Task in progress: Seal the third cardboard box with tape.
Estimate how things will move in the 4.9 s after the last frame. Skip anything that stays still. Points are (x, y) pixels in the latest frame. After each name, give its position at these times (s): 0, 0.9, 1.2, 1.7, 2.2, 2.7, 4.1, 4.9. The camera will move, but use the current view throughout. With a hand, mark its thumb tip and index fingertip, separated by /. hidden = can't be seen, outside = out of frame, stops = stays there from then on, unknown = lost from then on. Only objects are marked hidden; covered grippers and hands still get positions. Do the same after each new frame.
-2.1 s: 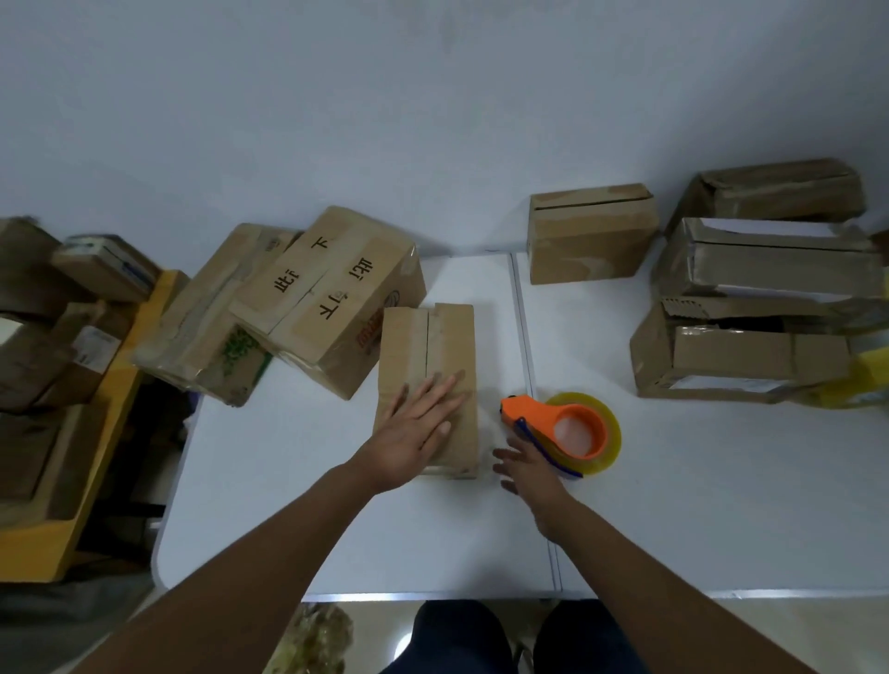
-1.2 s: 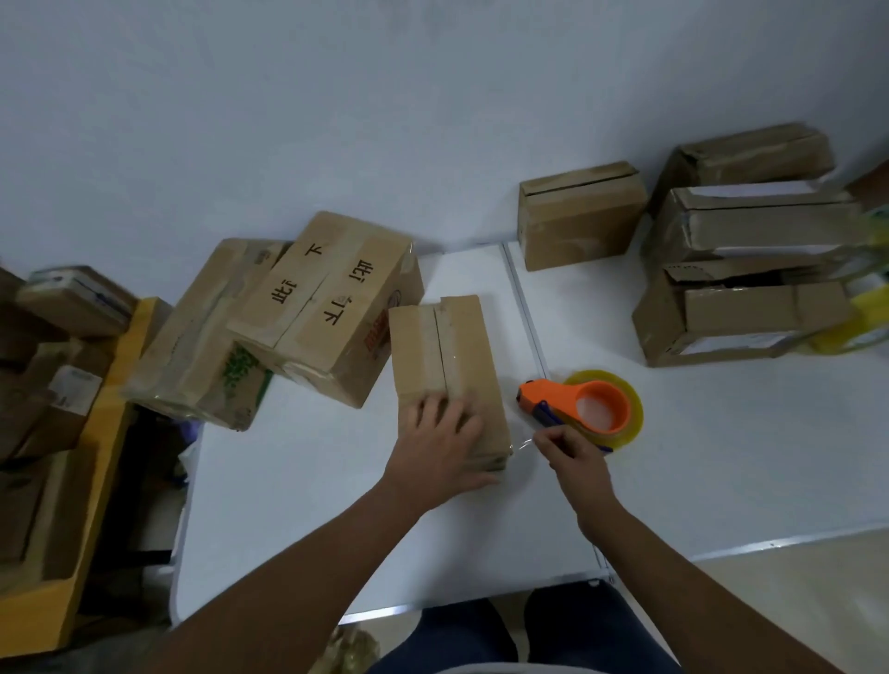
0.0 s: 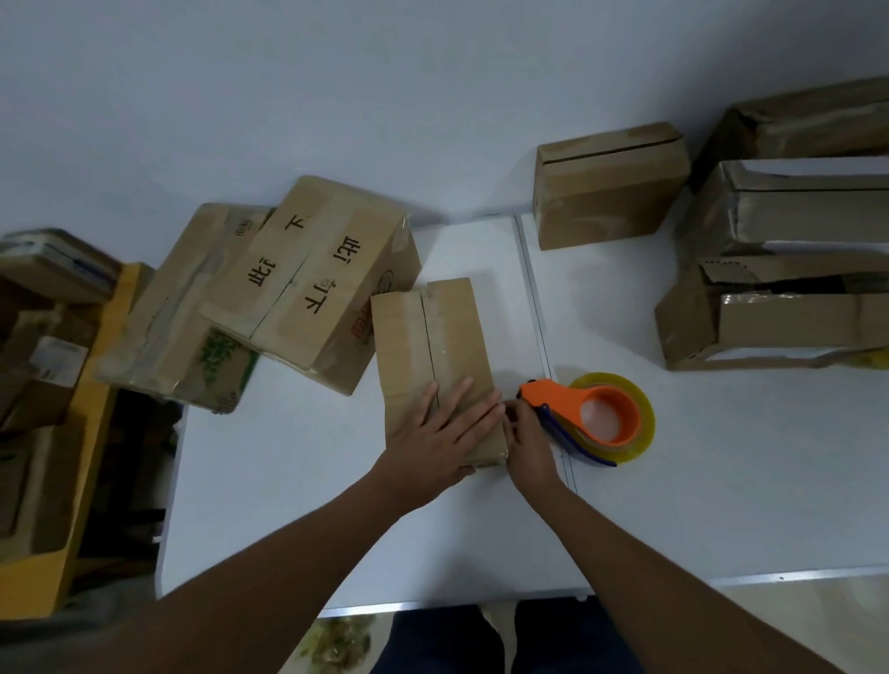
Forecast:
long plain cardboard box: (436, 371) (438, 373) (440, 374) (431, 384) (431, 383) (436, 383) (438, 380) (397, 450)
left hand: (476, 467)/(492, 401) (481, 464)/(493, 401) (475, 470)/(493, 403) (329, 438)/(341, 428) (360, 479)/(368, 477) (375, 463)/(384, 464) (403, 478)/(389, 420) (368, 533)/(387, 429)
right hand: (497, 412)/(495, 411) (495, 462)/(495, 410) (479, 464)/(489, 409) (413, 477)/(405, 413) (404, 479)/(403, 411) (404, 478)/(402, 411) (392, 480)/(396, 417) (471, 434)/(479, 363)

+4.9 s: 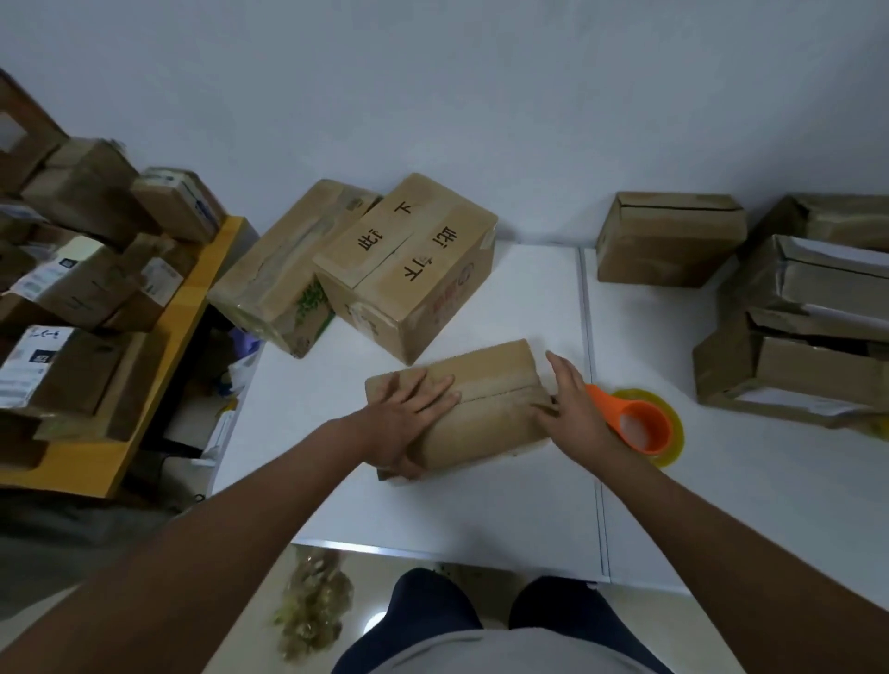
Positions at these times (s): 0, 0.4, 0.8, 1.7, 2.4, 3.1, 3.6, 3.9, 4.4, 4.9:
long plain cardboard box: (460, 409) (464, 437) (509, 420) (505, 374) (516, 361) stops
orange and blue tape dispenser: (635, 422) (635, 422) (635, 422) (623, 421) (623, 378) (589, 398) (596, 405) (648, 430) (657, 436) (658, 437)
left hand: (422, 473)/(456, 388) (438, 485)/(475, 416) (461, 433)/(519, 395) (496, 442)/(499, 392) (524, 396)/(513, 374) (527, 357)/(531, 366) (504, 364)/(515, 366) (406, 384)/(412, 384) (440, 411)/(434, 411) (469, 409)/(439, 411)
right hand: (527, 409)/(545, 351) (529, 467)/(538, 388) (547, 481)/(588, 426) (602, 441)/(625, 423) (643, 365)/(637, 371) (589, 356)/(594, 371) (587, 361)/(593, 367) (620, 388)/(636, 403) (625, 397)/(668, 426) (625, 399)/(670, 427)

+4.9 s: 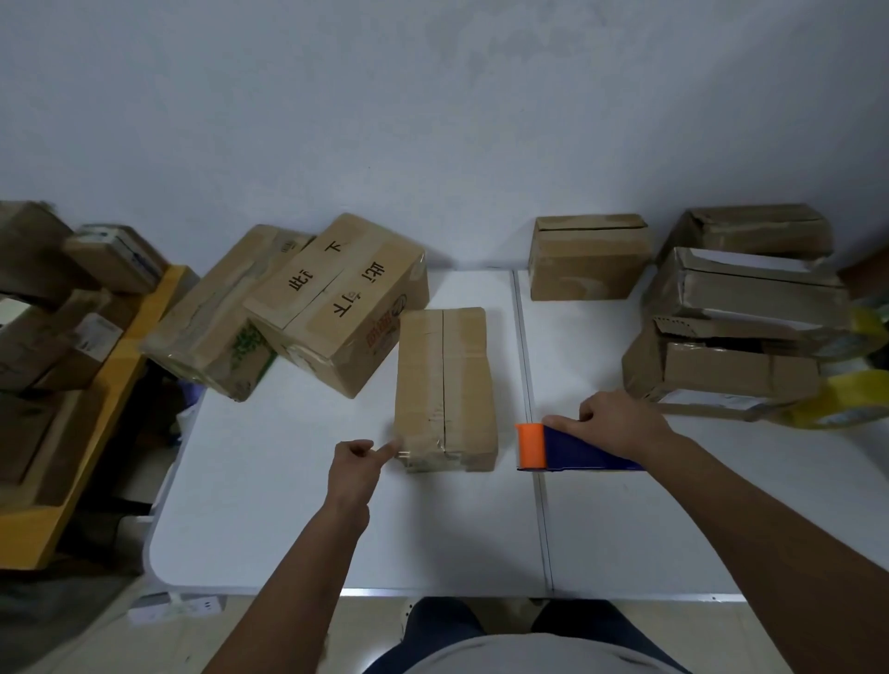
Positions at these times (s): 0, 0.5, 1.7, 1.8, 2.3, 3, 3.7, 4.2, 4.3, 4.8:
orange and blue tape dispenser: (578, 447) (574, 447) (568, 448) (568, 448) (572, 448) (583, 450) (601, 446) (571, 438) (566, 437) (585, 404)
left hand: (400, 438)/(374, 443) (399, 443)/(376, 448) (345, 460)/(349, 440) (339, 446)/(342, 416) (440, 466)/(469, 439) (502, 447)/(512, 409) stops
right hand: (543, 415)/(590, 437) (544, 418)/(590, 441) (540, 420)/(590, 441) (541, 420)/(591, 441) (546, 419)/(592, 443) (557, 419)/(596, 442) (573, 418)/(610, 430) (554, 433)/(575, 420) (548, 431)/(569, 416) (569, 401)/(592, 395)

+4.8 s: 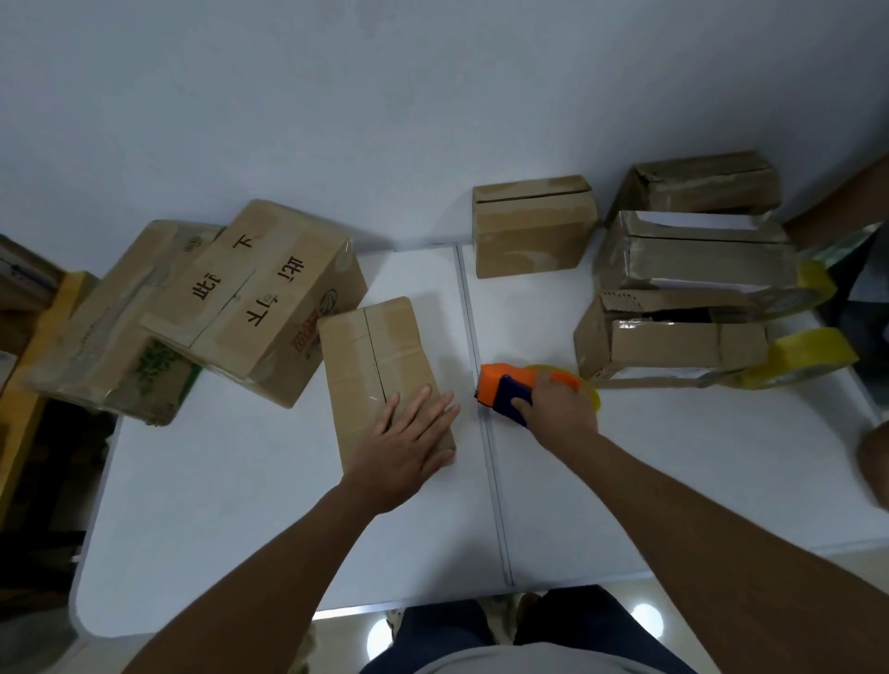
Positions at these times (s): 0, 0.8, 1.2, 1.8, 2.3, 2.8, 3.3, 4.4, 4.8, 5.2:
long plain cardboard box: (383, 388) (382, 389) (383, 389) (385, 388) (384, 386) (382, 382) (380, 384) (363, 397) stops
orange and blue tape dispenser: (533, 393) (532, 411) stops
left hand: (449, 449)/(451, 405) (450, 450)/(451, 408) (445, 457)/(449, 406) (442, 471)/(442, 410) (430, 465)/(436, 411) (423, 460)/(434, 408) (424, 459)/(433, 407) (316, 484)/(339, 483) (321, 484)/(336, 485) (333, 470)/(341, 473)
right hand: (517, 391)/(542, 381) (478, 445)/(475, 450) (482, 442)/(481, 448) (476, 434)/(480, 446) (463, 424)/(465, 434) (448, 416)/(449, 425) (445, 454)/(460, 439) (352, 471)/(355, 422) stops

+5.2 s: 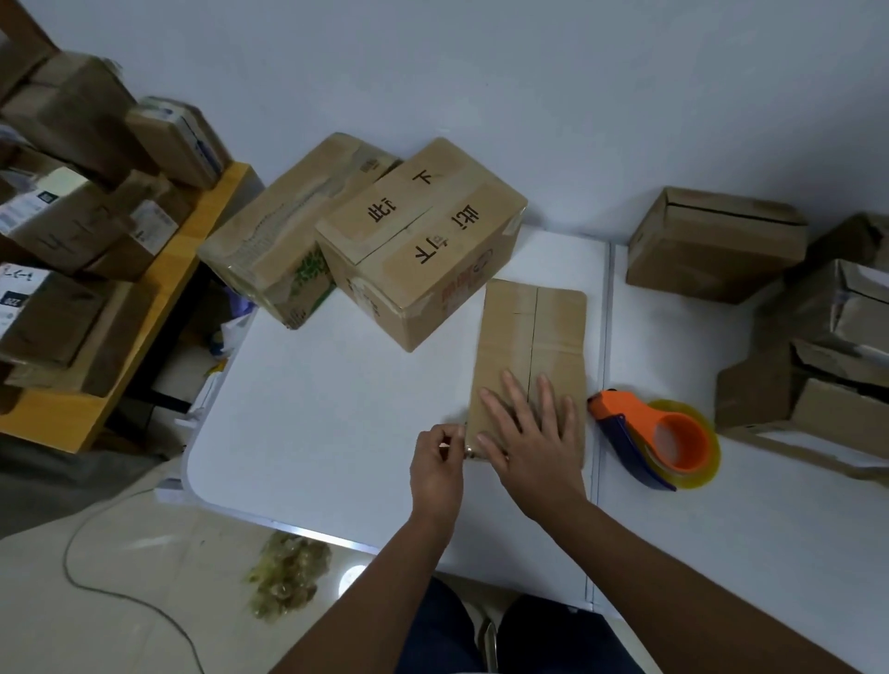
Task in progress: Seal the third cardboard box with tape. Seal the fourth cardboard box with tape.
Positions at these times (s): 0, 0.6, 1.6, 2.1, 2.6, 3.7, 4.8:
long plain cardboard box: (529, 372) (528, 374) (459, 391) (379, 400) (332, 396) (304, 398) (304, 398)
small cardboard box with shipping label: (808, 406) (808, 406) (808, 406) (808, 406) (808, 406) (794, 407) (515, 419)
left hand: (457, 428)/(464, 434) (464, 450)/(465, 441) (513, 430)/(495, 366) (377, 477)/(390, 408) (418, 399)/(426, 391) (807, 344)/(790, 334) (468, 409)/(488, 351)
right hand: (484, 436)/(491, 391) (484, 435)/(491, 393) (550, 425)/(549, 405) (456, 413)/(455, 391) (520, 384)/(513, 370) outside (586, 451)/(605, 428)

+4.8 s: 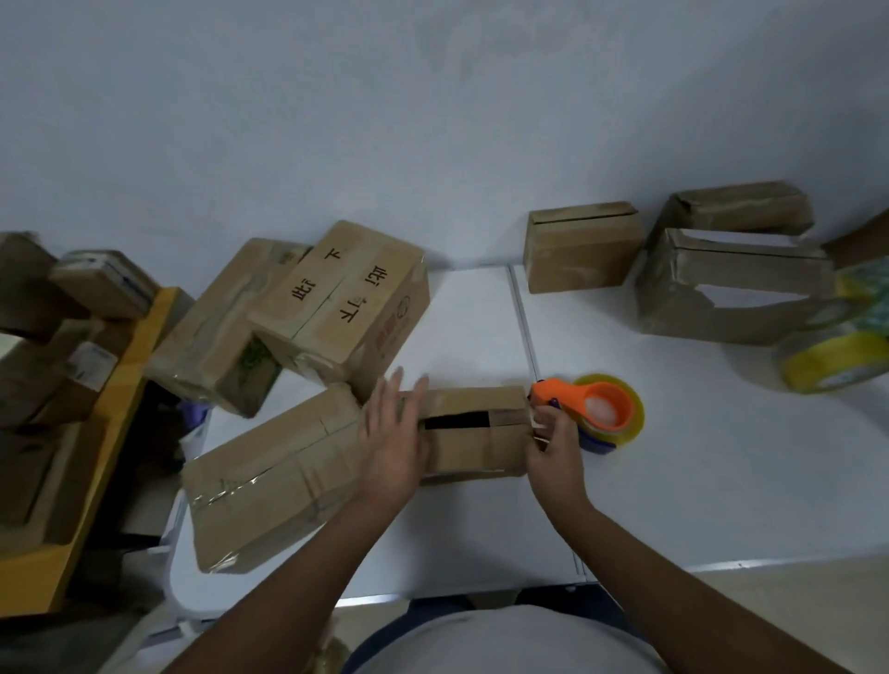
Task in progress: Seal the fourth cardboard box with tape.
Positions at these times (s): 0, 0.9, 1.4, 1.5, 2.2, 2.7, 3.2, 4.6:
orange and blue tape dispenser: (592, 410) (587, 380) (529, 370) (523, 383) (522, 369) (535, 384) stops
small cardboard box with shipping label: (469, 434) (490, 418) (508, 418) (505, 421) (514, 411) (527, 419) stops
left hand: (417, 432)/(419, 376) (480, 453)/(463, 393) (501, 445)/(484, 394) (506, 448)/(486, 399) (487, 442)/(489, 380) (507, 442)/(510, 376) (437, 379)/(456, 383) (482, 384)/(482, 383)
right hand: (526, 435)/(535, 410) (591, 383)/(596, 394) (531, 331)/(545, 361) (518, 345)/(533, 369) (512, 331)/(527, 348) (509, 350)/(529, 367) (509, 358)/(525, 366) (509, 360)/(526, 364)

